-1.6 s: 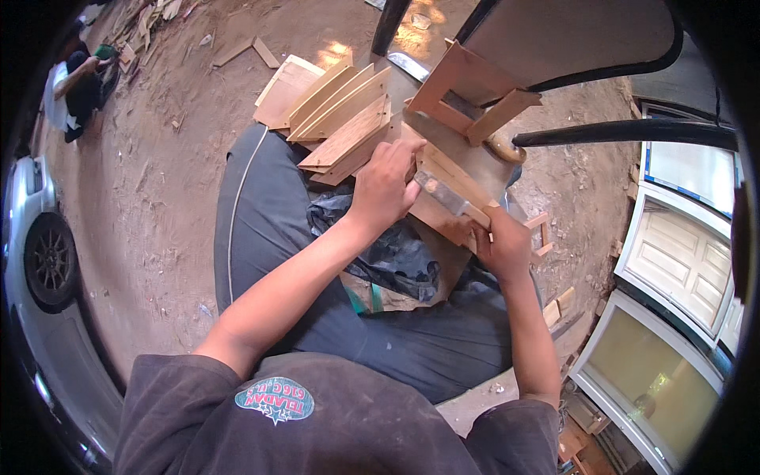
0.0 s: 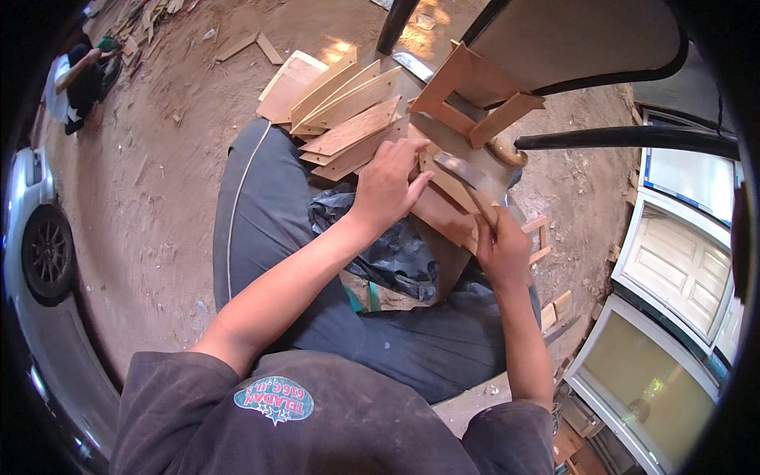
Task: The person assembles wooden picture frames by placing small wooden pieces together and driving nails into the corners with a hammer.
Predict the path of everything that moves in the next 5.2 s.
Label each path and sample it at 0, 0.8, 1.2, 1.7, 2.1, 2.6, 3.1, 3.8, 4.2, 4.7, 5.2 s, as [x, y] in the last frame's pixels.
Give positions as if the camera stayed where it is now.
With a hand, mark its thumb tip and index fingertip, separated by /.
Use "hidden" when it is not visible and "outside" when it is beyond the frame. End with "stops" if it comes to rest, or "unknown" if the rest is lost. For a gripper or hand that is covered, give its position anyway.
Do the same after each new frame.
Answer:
hammer with wooden handle: [477, 196] [466, 192] [483, 201] [477, 178] [457, 170] [447, 167] [467, 181] [497, 185] [501, 236] [499, 225] [522, 200]
L-shaped wooden frame corner: [437, 173] [437, 178] [439, 175] [436, 167] [430, 165] [429, 166] [446, 189] [450, 197] [454, 207] [450, 205] [433, 179]
left hand: [427, 175]/[426, 144] [427, 177]/[424, 146] [429, 176]/[424, 145] [423, 189]/[408, 150] [418, 195]/[404, 175] [420, 190]/[409, 163] [442, 207]/[431, 192] [445, 187]/[443, 197] [441, 191]/[436, 207] [441, 196]/[432, 209] [419, 169]/[409, 167]
right hand: [475, 218]/[487, 217] [471, 217]/[482, 217] [476, 219]/[486, 217] [475, 201]/[486, 203] [441, 191]/[462, 174] [433, 187]/[454, 172] [450, 213]/[470, 198] [485, 217]/[496, 209] [490, 251]/[500, 245] [497, 249]/[504, 242] [500, 210]/[504, 217]

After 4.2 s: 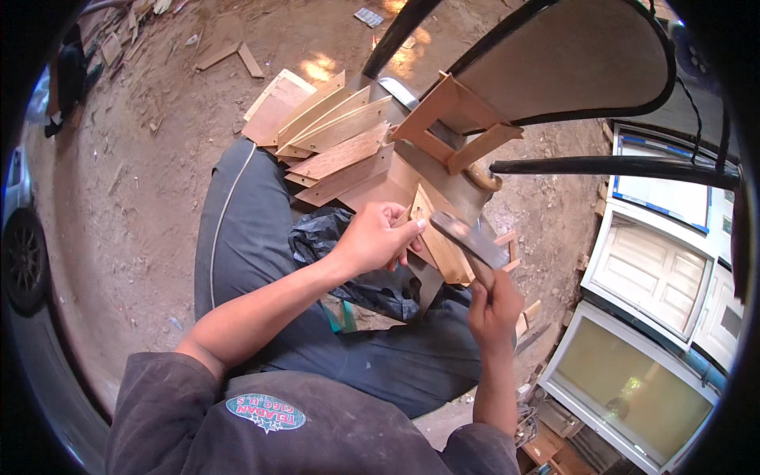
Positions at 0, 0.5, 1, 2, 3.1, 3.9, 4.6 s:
hammer with wooden handle: [479, 261] [477, 251] [498, 225] [457, 203] [451, 199] [453, 199] [457, 186]
L-shaped wooden frame corner: [435, 234] [430, 232] [413, 205] [421, 188] [430, 186] [429, 183] [433, 175]
left hand: [423, 219]/[417, 234] [422, 223]/[412, 235] [401, 195]/[390, 193] [411, 181]/[394, 166] [414, 201]/[425, 189] [412, 207]/[428, 193] [414, 207]/[433, 185]
right hand: [469, 275]/[477, 269] [475, 273]/[481, 267] [476, 234]/[479, 240] [430, 223]/[446, 223] [429, 222]/[452, 218] [433, 220]/[455, 215] [442, 208]/[460, 203]

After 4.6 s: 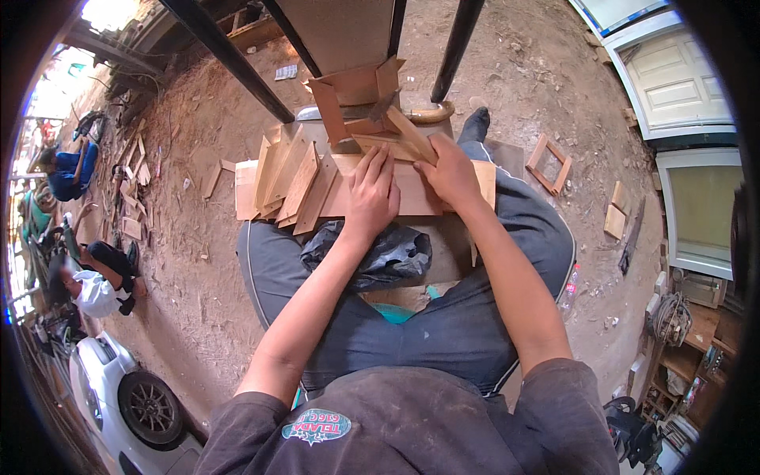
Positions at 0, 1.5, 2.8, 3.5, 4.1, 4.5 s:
hammer with wooden handle: [414, 138] [448, 132] [440, 134] [402, 170] [406, 155] [402, 155]
left hand: [392, 181]/[390, 153] [408, 196]/[395, 150] [425, 202]/[400, 150] [422, 212]/[406, 156] [420, 213]/[408, 158] [419, 205]/[407, 153]
right hand: [418, 163]/[430, 148] [432, 150]/[445, 144] [441, 154]/[451, 152] [413, 195]/[417, 180] [409, 189]/[415, 175] [407, 191]/[412, 180]

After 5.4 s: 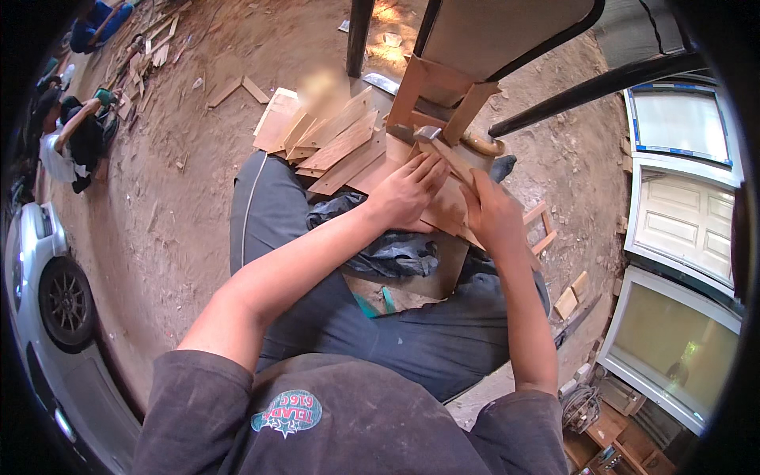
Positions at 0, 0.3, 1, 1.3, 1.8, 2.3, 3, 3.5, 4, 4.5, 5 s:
hammer with wooden handle: [456, 164] [457, 163] [464, 164] [466, 164] [462, 164] [476, 163] [507, 199] [486, 300] [512, 279] [474, 240] [459, 236]
L-shaped wooden frame corner: [438, 159] [439, 158] [440, 155] [440, 152] [441, 155] [441, 157] [450, 184] [437, 252] [440, 199] [429, 169] [430, 171]
left hand: [432, 226]/[444, 168] [431, 227]/[445, 168] [432, 224]/[446, 167] [433, 224]/[446, 167] [431, 228]/[443, 170] [437, 227]/[447, 169] [439, 209]/[432, 186] [410, 270]/[419, 238] [412, 231]/[443, 213] [412, 214]/[429, 185] [411, 215]/[428, 184]
right hand: [465, 190]/[473, 176] [467, 185]/[472, 172] [468, 187]/[477, 180] [466, 185]/[475, 181] [467, 185]/[478, 186] [459, 185]/[479, 174] [485, 218]/[507, 194] [464, 277]/[505, 256] [514, 270]/[526, 271] [491, 248]/[501, 240] [479, 233]/[481, 224]

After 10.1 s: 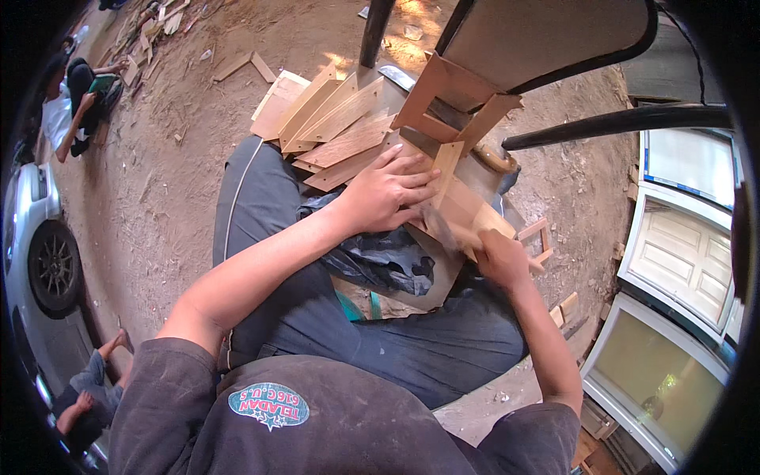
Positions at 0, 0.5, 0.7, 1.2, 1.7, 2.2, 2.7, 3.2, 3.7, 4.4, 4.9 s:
hammer with wooden handle: [462, 236] [466, 233] [466, 233] [467, 234] [485, 229] [475, 240] [477, 237] [573, 224] [492, 201] [481, 192] [472, 193]
L-shaped wooden frame corner: [443, 176] [443, 173] [445, 174] [444, 175] [446, 175] [447, 176] [449, 176] [442, 179] [437, 204] stops
left hand: [415, 215]/[436, 191] [414, 215]/[437, 191] [416, 215]/[437, 190] [415, 216]/[439, 190] [416, 215]/[437, 191] [420, 217]/[438, 191] [420, 217]/[438, 191] [430, 210]/[441, 178] [417, 181]/[436, 204] [413, 188]/[429, 200] [413, 188]/[428, 192]
right hand: [478, 254]/[481, 242] [478, 251]/[482, 238] [476, 252]/[480, 239] [478, 249]/[485, 243] [485, 244]/[493, 239] [478, 251]/[486, 240] [482, 247]/[490, 239] [550, 245]/[547, 248] [457, 232]/[473, 220] [451, 225]/[464, 213] [444, 227]/[460, 216]

